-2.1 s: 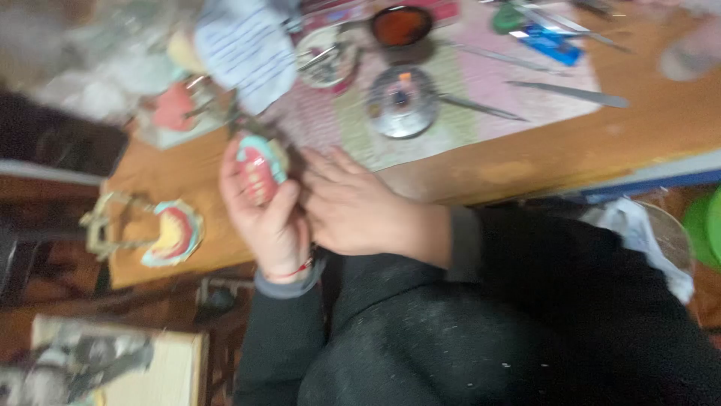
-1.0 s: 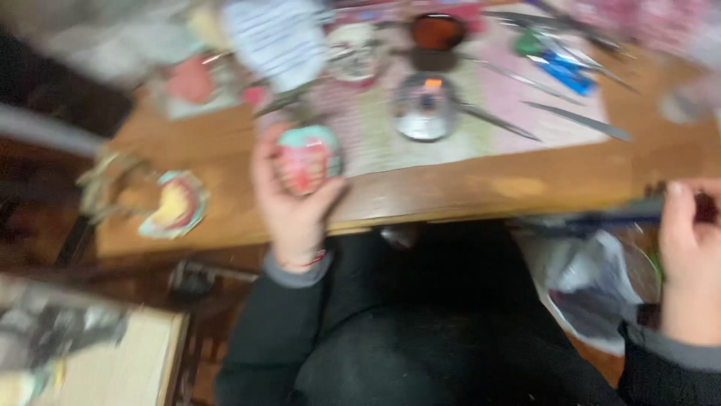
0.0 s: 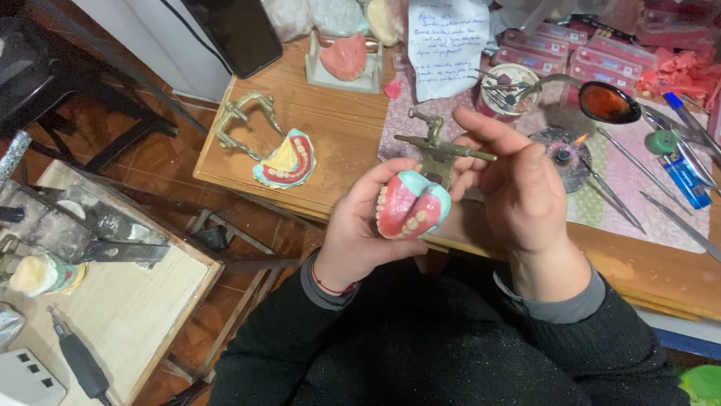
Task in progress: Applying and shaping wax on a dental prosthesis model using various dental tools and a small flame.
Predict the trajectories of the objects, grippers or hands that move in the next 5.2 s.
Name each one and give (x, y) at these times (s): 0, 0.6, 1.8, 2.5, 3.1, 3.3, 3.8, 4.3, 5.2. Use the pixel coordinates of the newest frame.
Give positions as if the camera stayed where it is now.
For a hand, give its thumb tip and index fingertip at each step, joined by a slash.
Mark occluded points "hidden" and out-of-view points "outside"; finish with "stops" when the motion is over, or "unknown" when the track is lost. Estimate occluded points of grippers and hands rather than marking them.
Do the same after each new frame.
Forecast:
upper wax denture cast on brass articulator arm: (411, 205) (353, 186) (159, 195) (370, 132) (411, 153) (409, 148) (413, 162) (345, 110) (402, 128)
lower wax denture cast on brass articulator base: (285, 159) (285, 159) (300, 179) (428, 231) (449, 236) (451, 235) (465, 232) (437, 184) (409, 171)
left hand: (423, 249)/(408, 162) (384, 255)/(350, 153) (197, 192)/(169, 161) (389, 164)/(399, 106) (431, 179)/(441, 128) (430, 171)/(436, 127) (439, 170)/(433, 124) (372, 117)/(357, 72) (408, 204)/(395, 87)
right hand: (543, 147)/(468, 118) (437, 180)/(430, 172) (302, 131)/(309, 135) (469, 126)/(407, 166) (472, 151)/(417, 165) (479, 157)/(424, 164) (470, 134)/(445, 181) (469, 210)/(428, 134) (424, 194)/(419, 135)

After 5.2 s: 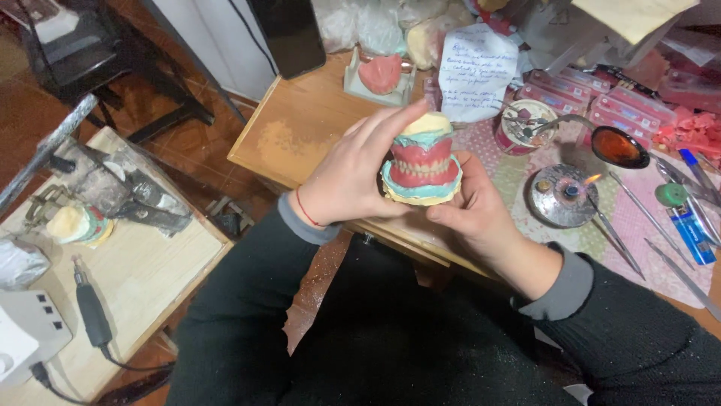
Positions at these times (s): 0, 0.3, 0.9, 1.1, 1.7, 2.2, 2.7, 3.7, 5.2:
upper wax denture cast on brass articulator arm: (422, 143) (232, 113) (95, 224) (197, 179) (476, 181) (513, 189) (513, 196) (487, 202) (468, 189)
lower wax denture cast on brass articulator base: (421, 184) (262, 151) (160, 251) (237, 215) (478, 218) (510, 228) (510, 233) (499, 239) (474, 220)
small translucent bottle with metal nozzle: hidden hidden hidden outside outside (591, 291) (580, 287) (660, 285) hidden
long double-ended metal wax spatula: (643, 209) (643, 209) (643, 209) (643, 209) (643, 209) (643, 209) (643, 209) (643, 209) (670, 227)
left hand: (415, 215)/(423, 106) (292, 183)/(207, 93) (190, 287)/(30, 207) (257, 248)/(159, 161) (466, 242)/(479, 148) (492, 253)/(521, 162) (489, 258)/(526, 173) (472, 249)/(498, 180) (465, 251)/(470, 158)
right hand: (432, 209)/(436, 157) (379, 254)/(386, 184) (246, 203)/(220, 152) (303, 278)/(293, 272) outside (541, 301)/(591, 260) (518, 293)/(561, 257) (582, 295)/(624, 258) (675, 256)/(685, 242)

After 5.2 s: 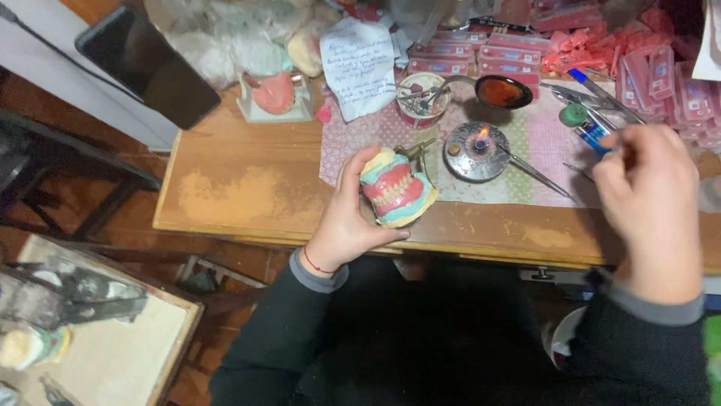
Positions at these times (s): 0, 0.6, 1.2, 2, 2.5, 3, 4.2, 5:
upper wax denture cast on brass articulator arm: (385, 176) (397, 178) (401, 182) (396, 181) (396, 180) (393, 175) stops
lower wax denture cast on brass articulator base: (403, 203) (416, 208) (417, 211) (413, 211) (413, 211) (410, 208) stops
long double-ended metal wax spatula: (588, 138) (531, 179) (530, 187) (514, 192) (506, 217) (504, 207) (501, 220) (497, 220)
left hand: (407, 235)/(375, 147) (412, 229)/(387, 154) (407, 227)/(393, 158) (409, 231)/(389, 155) (409, 230)/(389, 154) (410, 227)/(385, 150) stops
right hand: (602, 163)/(607, 146) (471, 183)/(482, 173) (466, 191)/(478, 182) (465, 194)/(476, 185) (452, 202)/(467, 200) (451, 196)/(468, 193) (446, 205)/(464, 202) (450, 209)/(470, 206)

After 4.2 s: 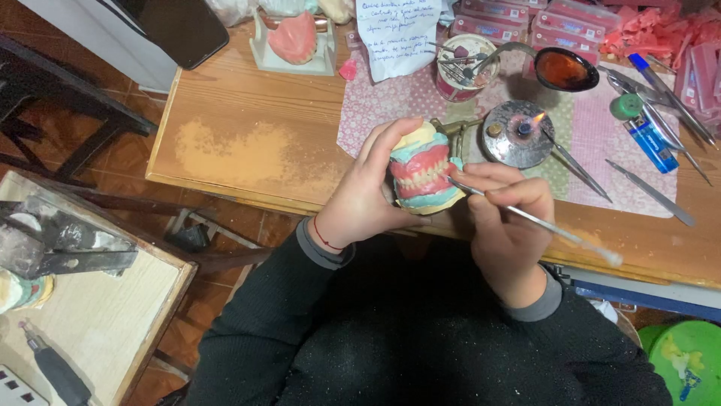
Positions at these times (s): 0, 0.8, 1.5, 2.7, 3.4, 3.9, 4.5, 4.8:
upper wax denture cast on brass articulator arm: (418, 152) (418, 153) (418, 151) (433, 142) (417, 136) (417, 139) stops
lower wax denture cast on brass articulator base: (428, 189) (428, 190) (428, 188) (439, 181) (428, 173) (426, 177) stops
long double-ended metal wax spatula: (532, 219) (526, 218) (514, 240) (709, 47) (646, 179) (543, 208) (546, 199) (546, 197)
left hand: (431, 219)/(416, 121) (426, 222)/(416, 121) (428, 220)/(413, 118) (446, 208)/(432, 102) (438, 203)/(409, 98) (435, 205)/(412, 105) (433, 210)/(415, 110) (436, 212)/(415, 109)
right hand: (473, 194)/(496, 194) (476, 199)/(500, 198) (461, 205)/(488, 213) (610, 65)/(641, 62) (576, 144)/(605, 143) (488, 188)/(511, 184) (485, 185)/(509, 182) (491, 181)/(514, 178)

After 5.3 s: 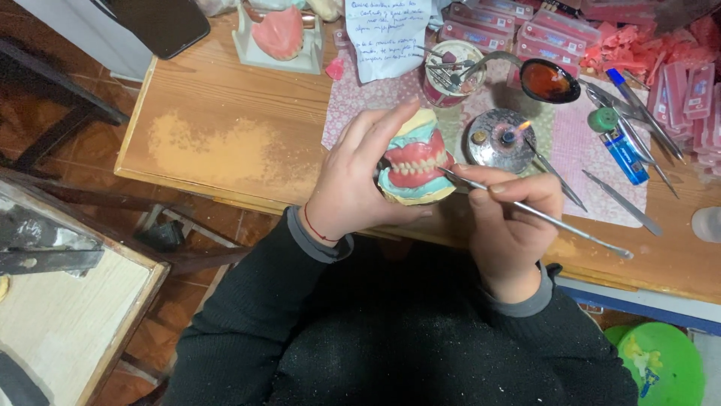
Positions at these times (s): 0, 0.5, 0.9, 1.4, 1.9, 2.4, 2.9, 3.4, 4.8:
upper wax denture cast on brass articulator arm: (415, 140) (414, 136) (416, 134) (419, 131) (423, 128) (431, 133) (423, 132) stops
lower wax denture cast on brass articulator base: (417, 179) (416, 177) (418, 176) (419, 173) (424, 168) (430, 171) (424, 172) stops
long double-ended metal wax spatula: (534, 211) (538, 216) (541, 196) (538, 208) (585, 180) (678, 45) (677, 101) (537, 209) (526, 214)
right hand: (477, 188)/(505, 189) (479, 187)/(504, 189) (490, 182)/(516, 176) (479, 180)/(506, 188) (548, 170)/(568, 167) (590, 62)/(616, 68) (638, 90)/(657, 103) (483, 184)/(512, 182) (477, 191)/(507, 193)

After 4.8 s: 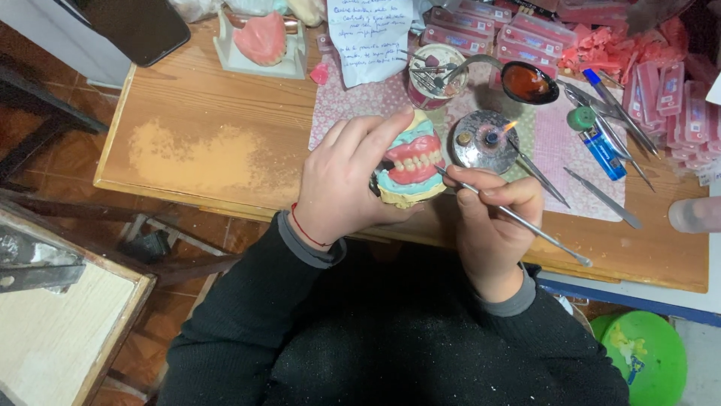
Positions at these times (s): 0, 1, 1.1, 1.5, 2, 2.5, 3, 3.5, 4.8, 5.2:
long double-ended metal wax spatula: (511, 214) (564, 192) (536, 203) (498, 224) (653, 136) (676, 45) (666, 73) (536, 203) (520, 216) (509, 229)
left hand: (418, 204)/(409, 112) (418, 208)/(409, 113) (416, 206)/(408, 111) (418, 202)/(409, 113) (411, 213)/(406, 106) (420, 215)/(403, 124) (417, 215)/(399, 120) (412, 212)/(401, 122) (413, 211)/(404, 126) (417, 210)/(407, 127)
right hand: (464, 192)/(493, 193) (516, 177)/(541, 179) (490, 183)/(518, 185) (453, 195)/(478, 202) (593, 118)/(633, 121) (590, 54)/(616, 62) (597, 63)/(625, 69) (480, 184)/(498, 180) (469, 192)/(494, 196) (461, 192)/(482, 202)

